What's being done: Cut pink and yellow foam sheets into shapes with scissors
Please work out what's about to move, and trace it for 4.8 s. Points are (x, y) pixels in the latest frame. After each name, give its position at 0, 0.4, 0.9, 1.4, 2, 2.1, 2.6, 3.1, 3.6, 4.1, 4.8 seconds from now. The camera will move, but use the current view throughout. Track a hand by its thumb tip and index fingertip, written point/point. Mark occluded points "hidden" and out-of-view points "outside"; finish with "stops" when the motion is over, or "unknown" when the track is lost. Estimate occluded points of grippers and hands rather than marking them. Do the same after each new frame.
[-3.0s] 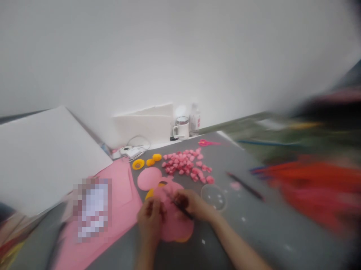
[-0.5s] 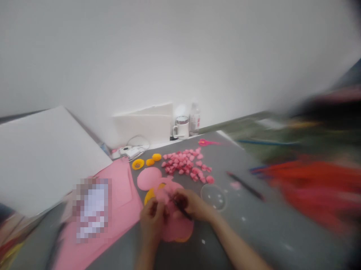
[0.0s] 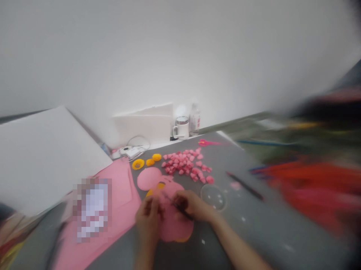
black-handled scissors: (179, 206) (179, 207) (178, 204) (178, 203) (178, 206) (179, 206) (180, 204) (179, 206) (180, 207) (179, 204) (171, 199)
left hand: (156, 196)/(157, 201) (159, 198)/(160, 206) (164, 198)/(164, 207) (163, 198)/(163, 207) (163, 198)/(166, 205) (164, 199)/(166, 205) (163, 198)/(163, 210) (161, 198)/(163, 209) (162, 200)/(164, 210) (165, 201)/(167, 205) (147, 218)/(149, 222)
right hand: (174, 222)/(174, 208) (172, 223)/(174, 208) (171, 218)/(172, 205) (172, 219)/(174, 205) (170, 222)/(171, 205) (171, 221)/(172, 205) (176, 221)/(176, 206) (174, 224)/(173, 207) (174, 224)/(173, 207) (172, 218)/(176, 205) (174, 199)/(166, 195)

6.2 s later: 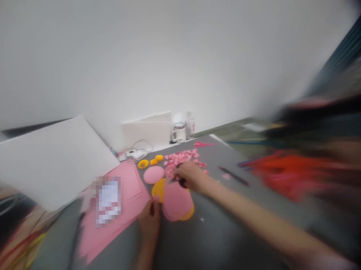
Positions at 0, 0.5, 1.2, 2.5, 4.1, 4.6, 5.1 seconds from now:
black-handled scissors: (180, 181) (181, 184) (175, 168) (187, 188) (189, 181) (192, 182) (193, 185)
pink foam disc cut into a spiral: (172, 182) (171, 181) (170, 175) (172, 194) stops
pink foam disc: (177, 206) (177, 206) (177, 206) (177, 206) (177, 206) (168, 220) (181, 225)
left hand: (158, 200)/(159, 204) (158, 201)/(160, 204) (157, 200)/(160, 205) (139, 230)/(143, 226) unknown
right hand: (182, 180)/(174, 179) (186, 185)/(178, 178) (176, 169)/(173, 164) (184, 188)/(184, 185) (186, 183)/(186, 177) stops

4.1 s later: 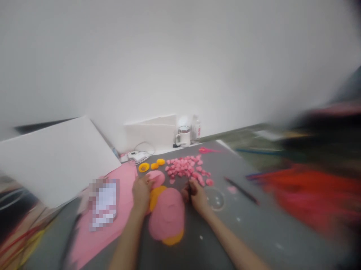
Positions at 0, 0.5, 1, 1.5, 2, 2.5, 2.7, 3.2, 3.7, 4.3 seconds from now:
black-handled scissors: (190, 191) (192, 193) (193, 197) (187, 198) (179, 199) (180, 202) (188, 190) (181, 197) (175, 203) (173, 206)
pink foam disc: (166, 224) (161, 239) (174, 249) (164, 201) (150, 183) (150, 184) (140, 186) (138, 188) (149, 186) (151, 186)
right hand: (186, 192)/(187, 186) (185, 190)/(188, 183) (186, 192)/(187, 185) (177, 197)/(180, 189) (171, 206)/(170, 193) (171, 201)/(171, 197) (178, 191)/(181, 184) (174, 196)/(174, 185) (170, 209)/(168, 196) (166, 213)/(164, 200)

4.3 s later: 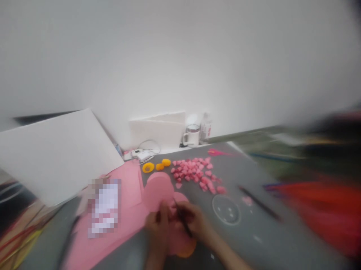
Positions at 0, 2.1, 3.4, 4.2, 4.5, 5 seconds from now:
black-handled scissors: (182, 217) (186, 214) (186, 210) stops
pink foam disc: (159, 195) (166, 196) hidden (168, 195) stops
left hand: (165, 202)/(170, 219) (173, 204)/(175, 215) unknown
right hand: (174, 225)/(172, 209) (178, 221)/(177, 210) (181, 223)/(179, 206) (178, 219)/(179, 210) (182, 219)/(181, 206) (178, 218)/(182, 206)

